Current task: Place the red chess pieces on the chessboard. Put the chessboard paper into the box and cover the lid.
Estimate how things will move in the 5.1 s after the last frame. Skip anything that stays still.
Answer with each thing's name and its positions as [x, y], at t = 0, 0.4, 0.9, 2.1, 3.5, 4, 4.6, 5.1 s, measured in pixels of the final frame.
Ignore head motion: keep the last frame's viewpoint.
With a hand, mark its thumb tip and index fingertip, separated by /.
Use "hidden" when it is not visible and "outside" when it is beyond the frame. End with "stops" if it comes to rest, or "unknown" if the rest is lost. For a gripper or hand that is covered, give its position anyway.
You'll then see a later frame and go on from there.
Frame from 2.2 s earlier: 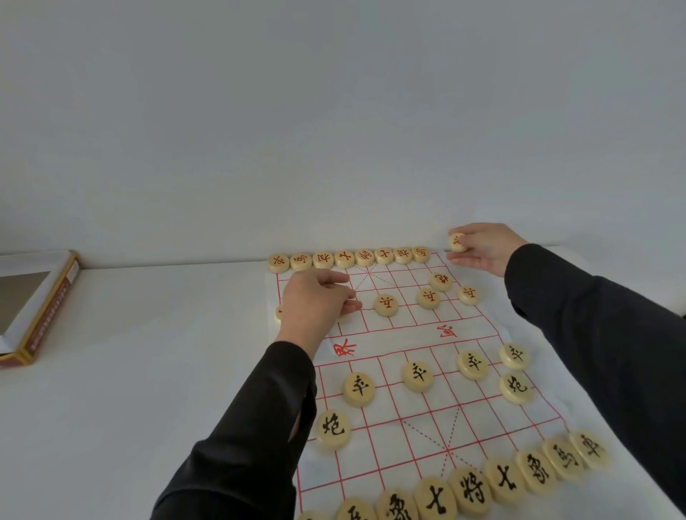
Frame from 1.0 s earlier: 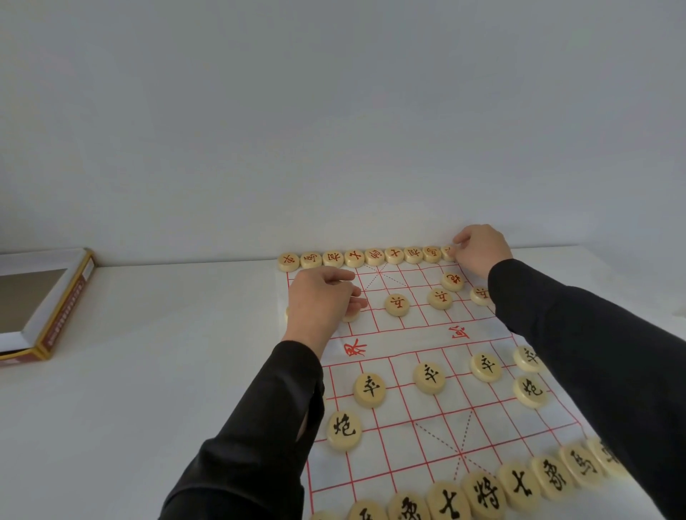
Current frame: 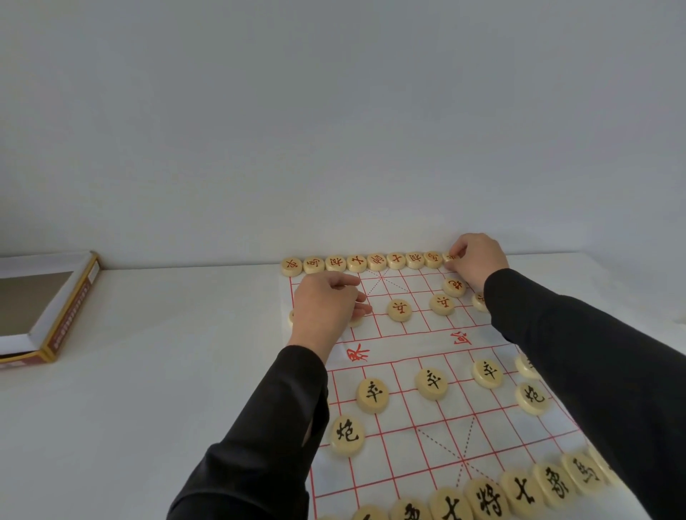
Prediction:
gold and red printed chess box lid: [36, 317] [36, 317] [36, 317] [36, 317] [251, 274] [286, 267] [293, 310] [304, 294]
white cardboard box tray: [30, 301] [30, 301] [30, 301] [30, 301] [259, 267] [296, 267] [297, 311] [310, 294]
left hand: [350, 285]/[357, 277] [349, 283]/[359, 275] [297, 289]/[316, 276] [80, 381]/[93, 318] [193, 289]/[228, 290] [223, 295]/[236, 288] [206, 301]/[238, 296] [202, 288]/[238, 285]
right hand: [449, 258]/[450, 254] [456, 251]/[454, 245] [389, 275]/[375, 264] [223, 352]/[217, 323] [291, 336]/[290, 349] [335, 257]/[310, 248] [338, 255]/[346, 243] [369, 233]/[363, 225]

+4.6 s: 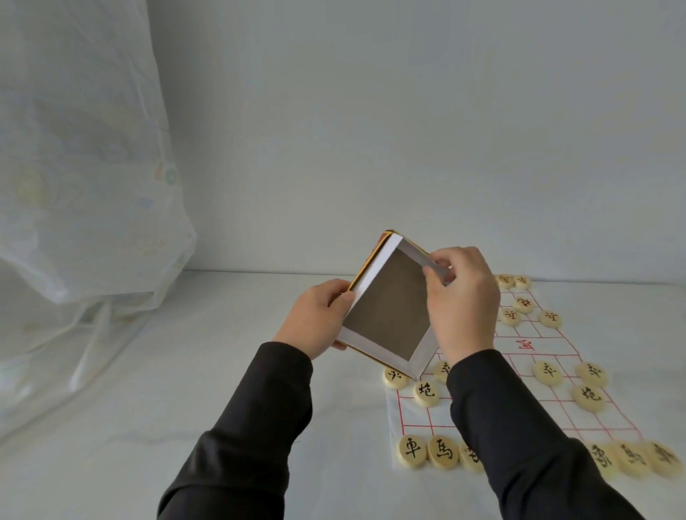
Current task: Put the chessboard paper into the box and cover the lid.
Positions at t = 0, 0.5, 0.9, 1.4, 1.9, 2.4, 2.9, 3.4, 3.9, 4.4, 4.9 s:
gold and red printed chess box lid: [390, 305] [399, 293] [392, 278] [314, 293] [320, 293] [322, 295] [328, 299] [350, 279] [374, 280] [378, 272] [327, 256]
white cardboard box tray: [393, 305] [404, 293] [398, 280] [316, 288] [321, 289] [323, 290] [329, 294] [358, 273] [389, 289] [393, 290] [388, 282]
round wooden chess piece with black soldier character: [396, 376] [396, 376] [396, 376] [396, 376] [403, 358] [398, 369] stops
left hand: [349, 285]/[363, 286] [348, 278]/[366, 278] [339, 273]/[356, 270] [289, 317]/[297, 313] [298, 317]/[304, 312] [300, 317]/[306, 313] [306, 321]/[310, 317] [323, 293]/[324, 289] [353, 292]/[351, 279] [349, 289]/[346, 272] [309, 279]/[302, 273]
right hand: [426, 265]/[432, 257] [447, 251]/[443, 246] [438, 245]/[437, 233] [388, 354]/[394, 339] [399, 361]/[393, 343] [395, 373]/[386, 350] [415, 401]/[414, 373] [410, 304]/[409, 294] [421, 253]/[405, 257] [424, 271]/[417, 263] [438, 278]/[437, 275]

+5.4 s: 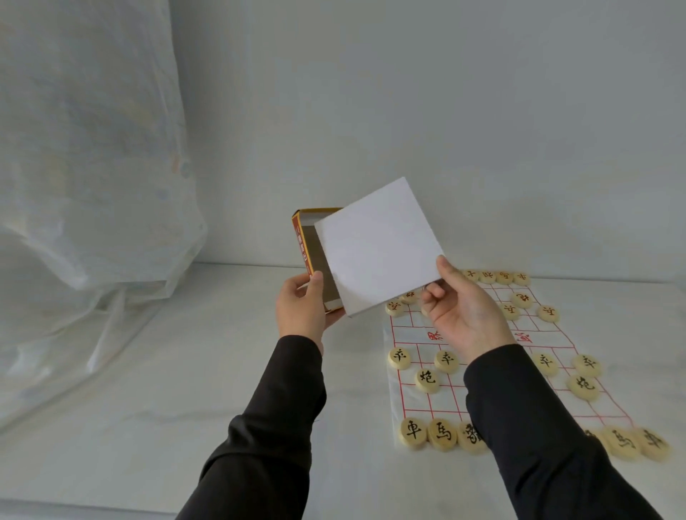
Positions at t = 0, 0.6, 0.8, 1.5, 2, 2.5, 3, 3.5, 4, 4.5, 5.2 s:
gold and red printed chess box lid: [336, 258] [375, 258] [375, 262] [375, 264] [390, 275] [392, 269] [384, 261] [344, 245] [345, 253] [338, 243] [372, 268]
white cardboard box tray: [379, 247] [385, 255] [386, 259] [391, 249] [399, 252] [391, 260] [389, 257] [365, 263] [362, 275] [355, 261] hidden
left hand: [316, 274]/[314, 274] [337, 278]/[345, 275] [336, 280]/[345, 277] [331, 278]/[340, 279] [335, 286]/[345, 274] [339, 284]/[336, 265] [353, 270]/[344, 268] [329, 262]/[321, 241] [332, 271]/[324, 244] [323, 260]/[318, 237] [336, 271]/[306, 249]
right hand: [433, 256]/[430, 258] [433, 266]/[435, 266] [429, 265]/[434, 266] [446, 264]/[443, 255] [451, 265]/[448, 264] [440, 281]/[433, 274] [434, 282]/[428, 274] [411, 252]/[421, 218] [397, 259]/[399, 242] [393, 243]/[388, 228] [410, 277]/[408, 272]

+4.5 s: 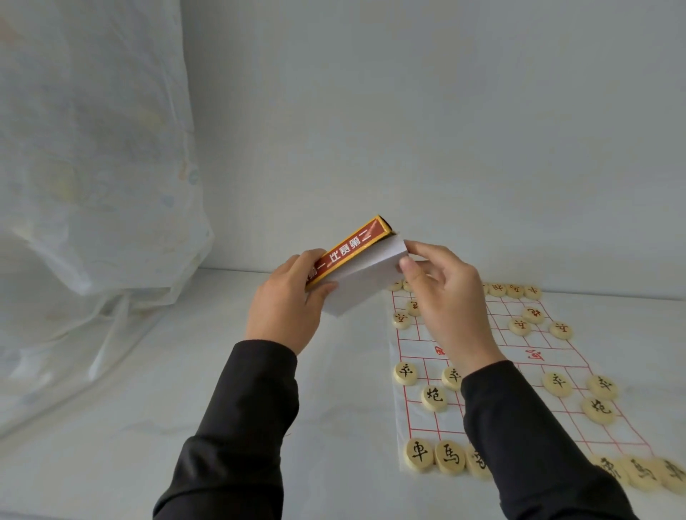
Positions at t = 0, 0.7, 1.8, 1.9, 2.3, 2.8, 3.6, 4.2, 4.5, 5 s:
gold and red printed chess box lid: [345, 255] [380, 281] [352, 304] [353, 303] [330, 324] [322, 351] [323, 351] [314, 356] [318, 354] [328, 356]
white cardboard box tray: [362, 274] hidden [353, 269] [352, 268] [336, 305] [322, 348] [326, 331] [318, 340] [322, 338] [330, 339]
left hand: [329, 272]/[325, 248] [343, 283]/[313, 259] [315, 309]/[313, 282] [316, 308]/[314, 282] [275, 312]/[301, 270] [279, 331]/[277, 332] [287, 343]/[294, 303] [291, 347]/[286, 303] [302, 343]/[293, 299] [304, 403]/[303, 316]
right hand: [403, 257]/[397, 241] [419, 291]/[416, 286] [375, 314]/[378, 285] [370, 313]/[381, 267] [340, 324]/[342, 295] [343, 348]/[357, 343] [359, 325]/[363, 297] [352, 358]/[349, 318] [355, 367]/[354, 318] [330, 400]/[347, 326]

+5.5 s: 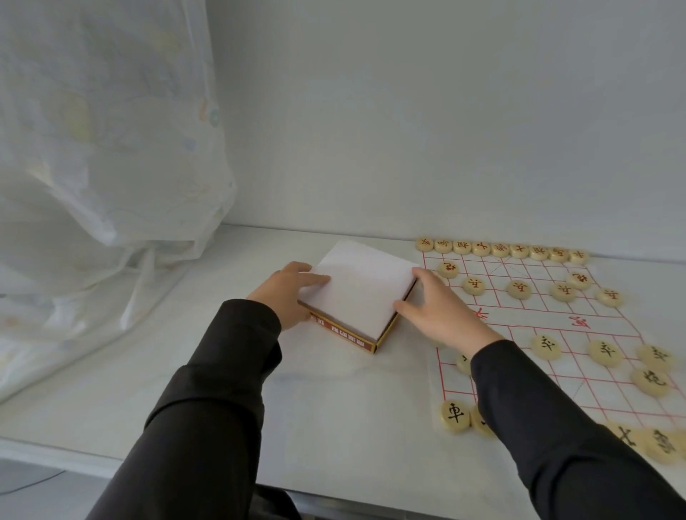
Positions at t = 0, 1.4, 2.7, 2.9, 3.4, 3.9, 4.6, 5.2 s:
gold and red printed chess box lid: [359, 301] [354, 308] [360, 310] [369, 303] [350, 316] [346, 301] [344, 318] [365, 296]
white cardboard box tray: [361, 287] [353, 300] [360, 306] [368, 300] hidden hidden hidden hidden
left hand: [309, 307]/[327, 270] [310, 286]/[307, 262] [330, 285]/[312, 256] [333, 272]/[315, 246] [304, 259]/[300, 280] [316, 296]/[298, 291] [323, 298]/[290, 295] [332, 286]/[330, 266]
right hand: [392, 298]/[405, 268] [399, 312]/[393, 283] [393, 305]/[395, 277] [390, 292]/[388, 285] [387, 329]/[356, 292] [373, 319]/[379, 282] [397, 299]/[400, 261] [390, 310]/[396, 298]

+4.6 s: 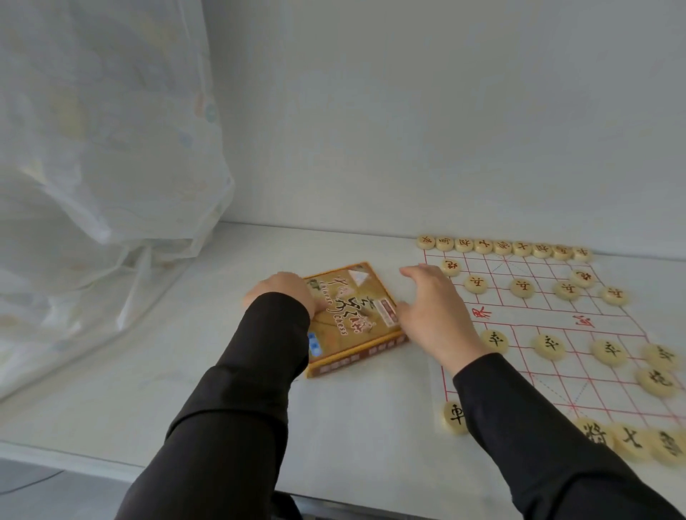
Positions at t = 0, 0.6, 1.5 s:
gold and red printed chess box lid: [344, 317] [365, 295] [370, 288]
left hand: [323, 297]/[290, 294] [332, 285]/[330, 265] [412, 322]/[405, 279]
right hand: [398, 298]/[401, 259] [391, 309]/[397, 297] [440, 333]/[439, 305]

